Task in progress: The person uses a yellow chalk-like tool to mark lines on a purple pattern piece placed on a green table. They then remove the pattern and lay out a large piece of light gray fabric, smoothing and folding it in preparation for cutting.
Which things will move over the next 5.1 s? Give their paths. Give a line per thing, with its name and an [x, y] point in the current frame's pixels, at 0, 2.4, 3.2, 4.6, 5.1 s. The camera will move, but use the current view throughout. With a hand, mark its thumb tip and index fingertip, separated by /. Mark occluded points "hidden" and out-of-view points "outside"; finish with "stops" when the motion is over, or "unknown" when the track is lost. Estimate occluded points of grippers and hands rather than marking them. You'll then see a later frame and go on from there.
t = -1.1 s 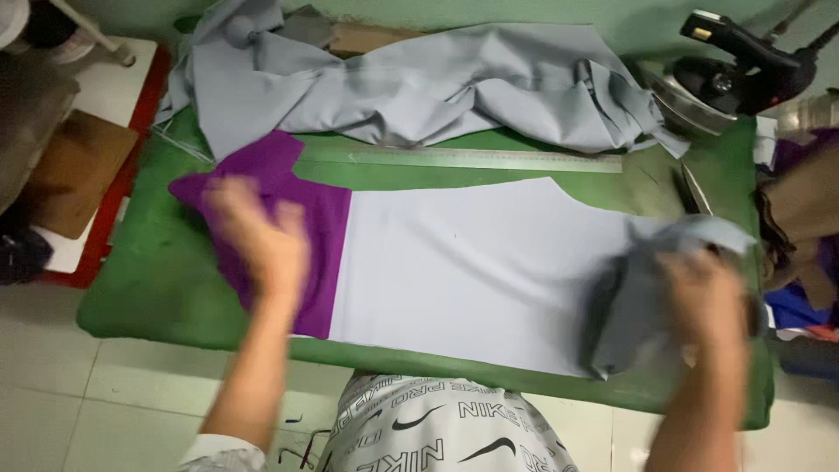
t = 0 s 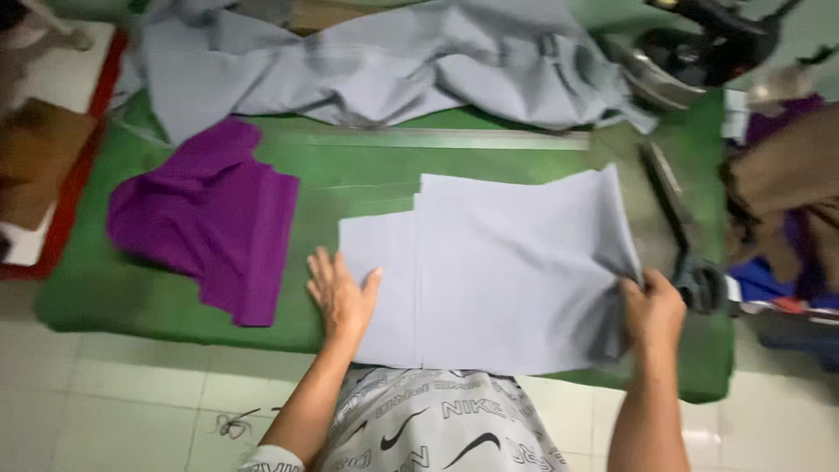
purple fabric pattern piece: [210, 220] [198, 210] [413, 252] [357, 214] [351, 131]
yellow tailor's chalk: hidden [626, 316] [615, 276] [409, 30] outside
long clear ruler: [426, 138] [426, 138] [426, 138] [403, 48] outside
left hand: [377, 278]/[338, 259] [205, 218]/[165, 205] [398, 270]/[379, 270] [352, 230]/[342, 210] [346, 102]/[340, 47]

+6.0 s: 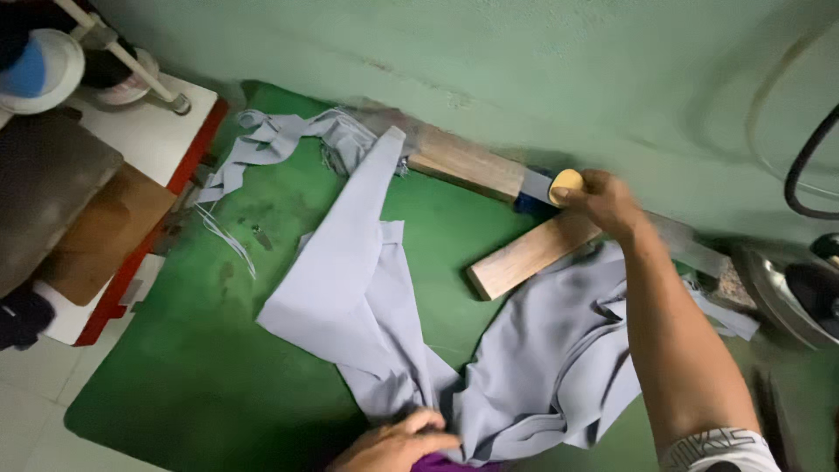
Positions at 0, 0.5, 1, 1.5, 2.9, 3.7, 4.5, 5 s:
purple fabric pattern piece: [446, 464] [509, 365] [501, 330] [490, 119] [448, 236] stops
large light gray fabric: [452, 393] [456, 420] [456, 420] [468, 408] [459, 386] [457, 403] [342, 328] [495, 416]
yellow tailor's chalk: [566, 186] [557, 206] [541, 205] stops
long clear ruler: [537, 186] [529, 205] [516, 199] [554, 210] hidden hidden hidden hidden
black-handled tailor's scissors: [771, 426] [771, 426] [771, 426] [771, 426] [785, 438] hidden hidden hidden
left hand: outside/[458, 453] [501, 302]/[496, 274] [487, 282]/[503, 266] [466, 171]/[449, 95] outside/[214, 457] outside/[205, 467] [204, 466]/outside [298, 382]/[281, 364]
right hand: [554, 199]/[564, 203] [547, 218]/[556, 217] [539, 216]/[547, 206] [602, 263]/[609, 252] [789, 470]/outside [272, 462]/[291, 414] outside unknown

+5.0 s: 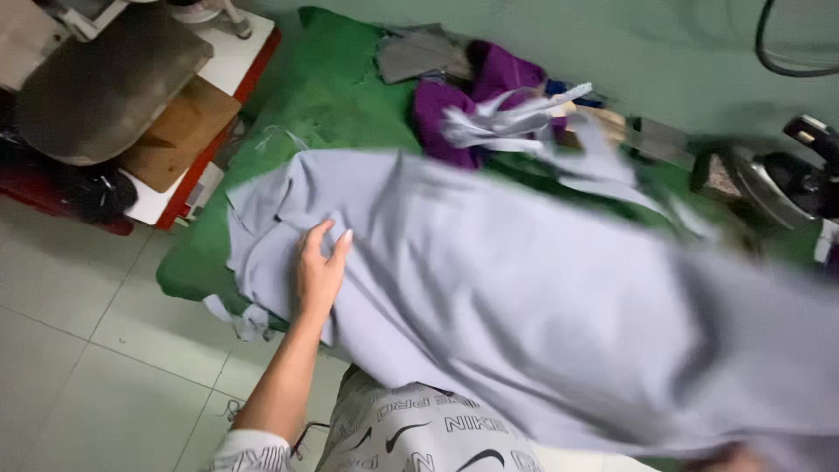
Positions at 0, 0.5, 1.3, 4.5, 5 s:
purple fabric pattern piece: [472, 102] [472, 102] [563, 121] hidden hidden
large light gray fabric: [511, 295] [507, 299] [503, 297] [512, 209] [526, 243]
left hand: [348, 242]/[332, 229] [465, 194]/[457, 173] [555, 141]/[556, 114] [281, 219]/[254, 192] [313, 267]/[276, 264]

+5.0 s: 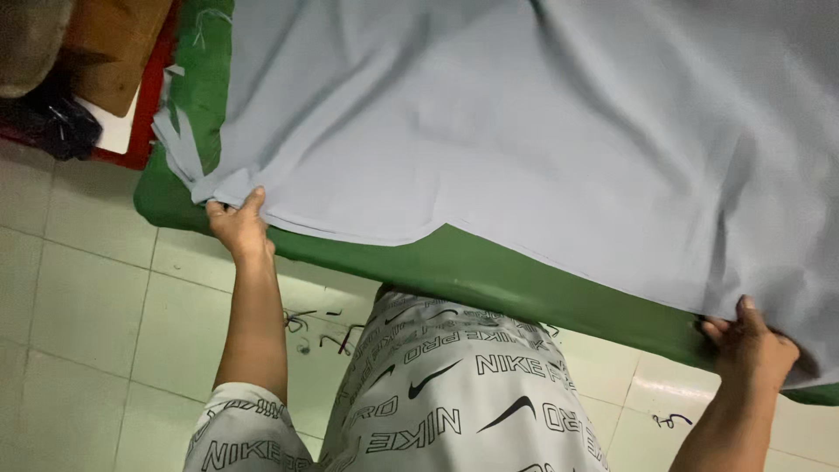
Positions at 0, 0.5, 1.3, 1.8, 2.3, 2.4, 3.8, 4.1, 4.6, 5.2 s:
large light gray fabric: [505, 138] [532, 140] [548, 174] [601, 174] [574, 163] [574, 163] [609, 182] [572, 158] [558, 158] [550, 159]
left hand: [258, 193]/[221, 193] [256, 180]/[222, 177] [279, 192]/[224, 190] [293, 195]/[287, 182] [391, 210]/[374, 174] [386, 171]/[368, 140] [419, 207]/[421, 185] outside [426, 127]/[441, 110] outside
right hand: [745, 302]/[751, 329] [752, 373]/[750, 387] [520, 245]/[546, 209] [431, 299]/[425, 252] [447, 208]/[474, 160] [448, 196]/[475, 149] [418, 165]/[456, 141] [415, 164]/[456, 124] [466, 138]/[491, 108] [402, 148]/[428, 114]

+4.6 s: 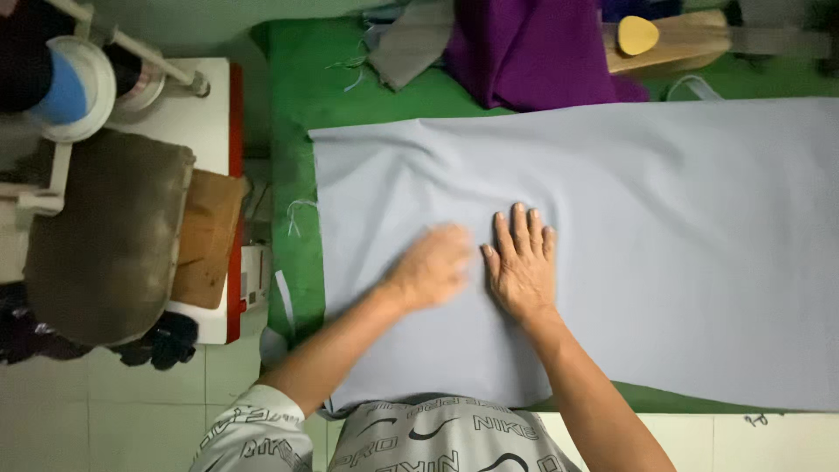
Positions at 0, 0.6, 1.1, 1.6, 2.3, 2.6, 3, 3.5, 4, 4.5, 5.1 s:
large light gray fabric: [577, 256] [566, 252] [566, 253] [564, 256] [566, 259] [564, 257] [570, 257] [570, 256] [569, 255] [568, 248] [548, 245]
left hand: [459, 266]/[471, 251] [333, 159]/[322, 163] [385, 198]/[403, 185] [343, 172]/[352, 160] [331, 171]/[336, 172] [346, 169]/[336, 157] [334, 154]/[317, 139] [309, 127]/[305, 122] [338, 145]/[290, 106] [334, 147]/[303, 103] [353, 138]/[343, 126]
right hand: [487, 254]/[500, 222] [431, 277]/[444, 238] [431, 276]/[444, 237] [431, 277]/[445, 238] [431, 277]/[445, 237] [431, 277]/[446, 238] [431, 277]/[445, 237] [430, 277]/[443, 238] [434, 273]/[448, 235] [464, 177]/[485, 141] [487, 128]/[501, 117]

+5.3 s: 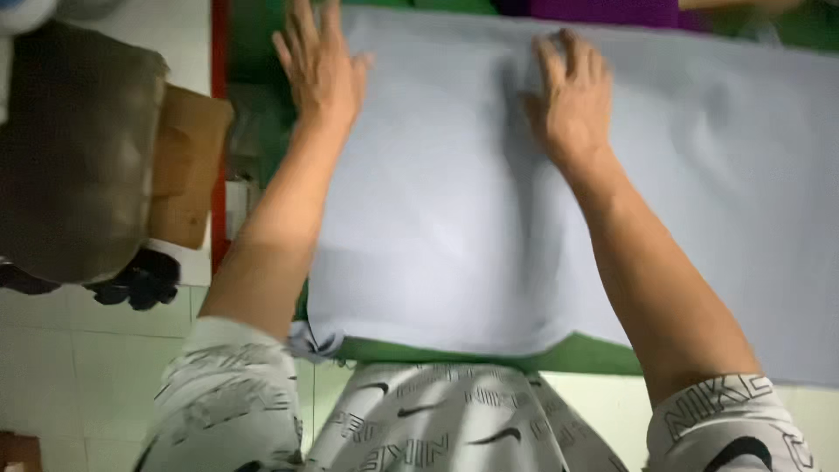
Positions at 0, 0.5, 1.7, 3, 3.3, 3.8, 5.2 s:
large light gray fabric: [570, 197] [587, 218] [609, 186] [614, 243] [612, 247] [604, 248] [562, 251]
left hand: [374, 71]/[347, 17] [471, 335]/[460, 287] [538, 359]/[545, 337] [547, 346]/[544, 340] [532, 352]/[528, 340] [418, 314]/[389, 277] [504, 348]/[506, 345]
right hand: [527, 108]/[539, 56] [629, 305]/[655, 271] outside [588, 330]/[589, 329] [585, 333]/[584, 328] [565, 337]/[555, 305] [543, 331]/[536, 328]

